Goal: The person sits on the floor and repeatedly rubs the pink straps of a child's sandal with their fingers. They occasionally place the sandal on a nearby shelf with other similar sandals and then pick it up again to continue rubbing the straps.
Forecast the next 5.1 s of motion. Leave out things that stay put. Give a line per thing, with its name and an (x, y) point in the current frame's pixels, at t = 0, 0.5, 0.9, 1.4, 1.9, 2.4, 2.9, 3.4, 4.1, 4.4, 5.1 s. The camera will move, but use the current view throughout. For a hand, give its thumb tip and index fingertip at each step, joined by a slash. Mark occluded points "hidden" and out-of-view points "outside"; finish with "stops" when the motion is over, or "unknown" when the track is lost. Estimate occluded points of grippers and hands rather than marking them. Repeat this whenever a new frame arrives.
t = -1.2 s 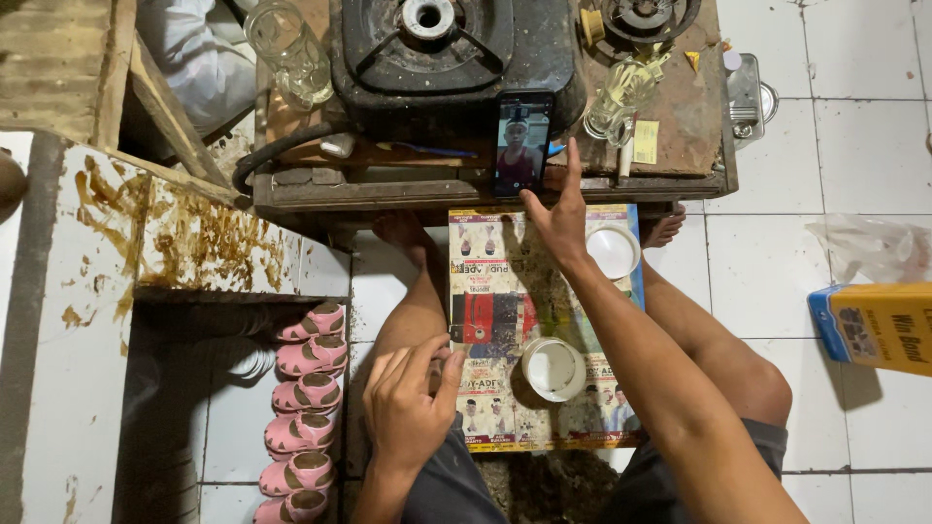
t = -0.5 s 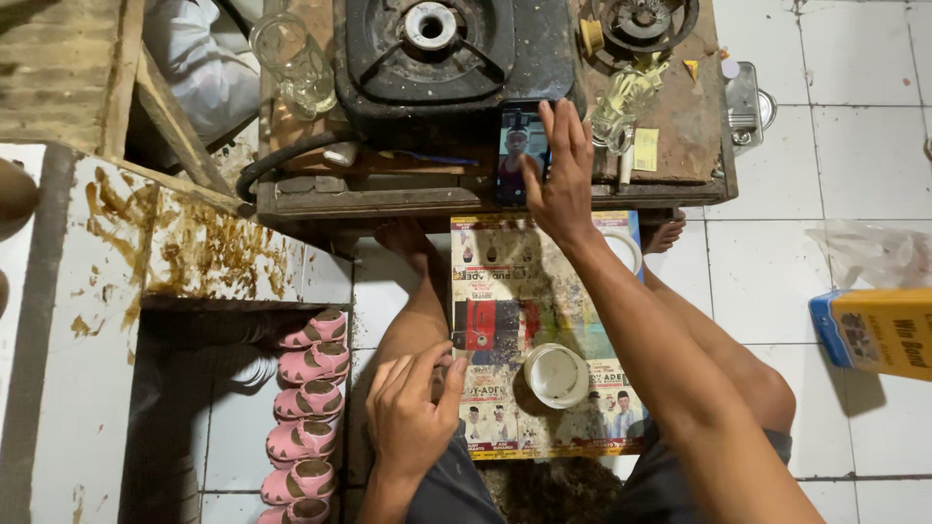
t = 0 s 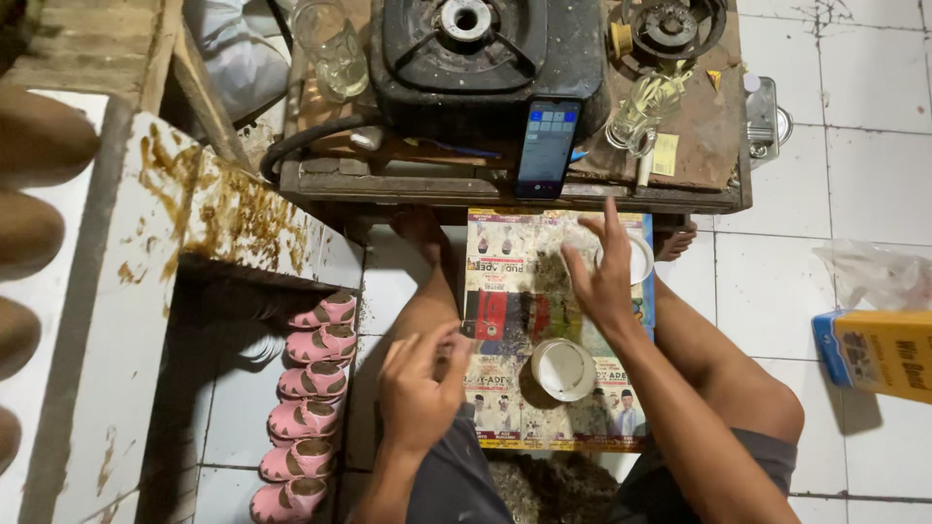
pink child's sandal on a shoe last: (288, 501) (288, 501) (288, 503) (277, 509) (331, 397) outside outside outside outside outside outside
small open white glue cup: (562, 370) (548, 363) (541, 349) stops
left hand: (460, 340)/(453, 327) (331, 399)/(333, 395) (254, 483)/outside outside (320, 448)/(327, 381) outside outside outside outside outside outside
right hand: (564, 246)/(613, 194) (551, 392)/(572, 319) (589, 367)/(620, 320) (568, 397)/(571, 356) (552, 390)/(560, 360) outside/(610, 479) outside outside outside outside outside

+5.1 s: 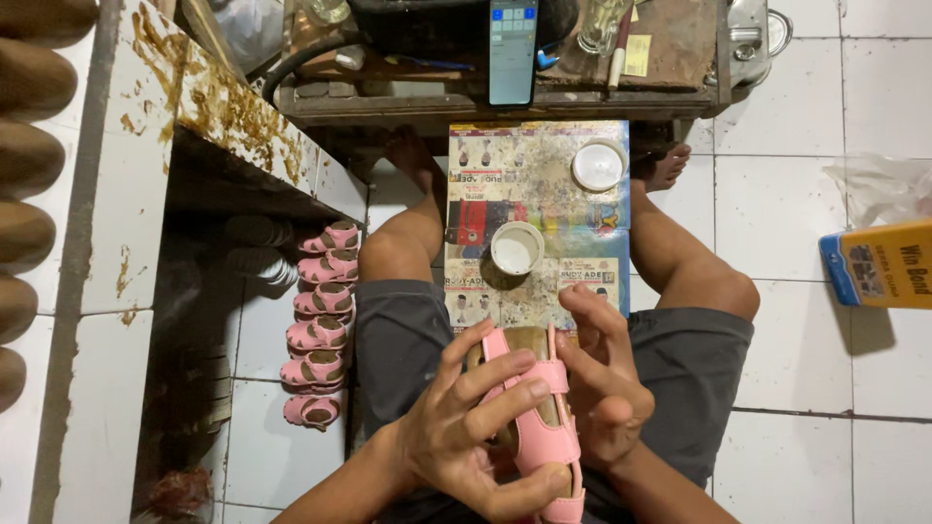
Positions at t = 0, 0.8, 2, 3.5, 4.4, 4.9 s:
pink child's sandal on a shoe last: (534, 418) (523, 401) (474, 343) (522, 353) (542, 373) (534, 398)
left hand: (561, 471)/(560, 480) (545, 424)/(541, 435) (490, 363)/(468, 334) (534, 381)/(522, 311) (556, 426)/(550, 319) (548, 402)/(562, 358)
right hand: (617, 413)/(556, 347) (635, 484)/(560, 399) (522, 300)/(529, 269) (608, 407)/(557, 337) (618, 411)/(567, 338) (618, 400)/(564, 330)

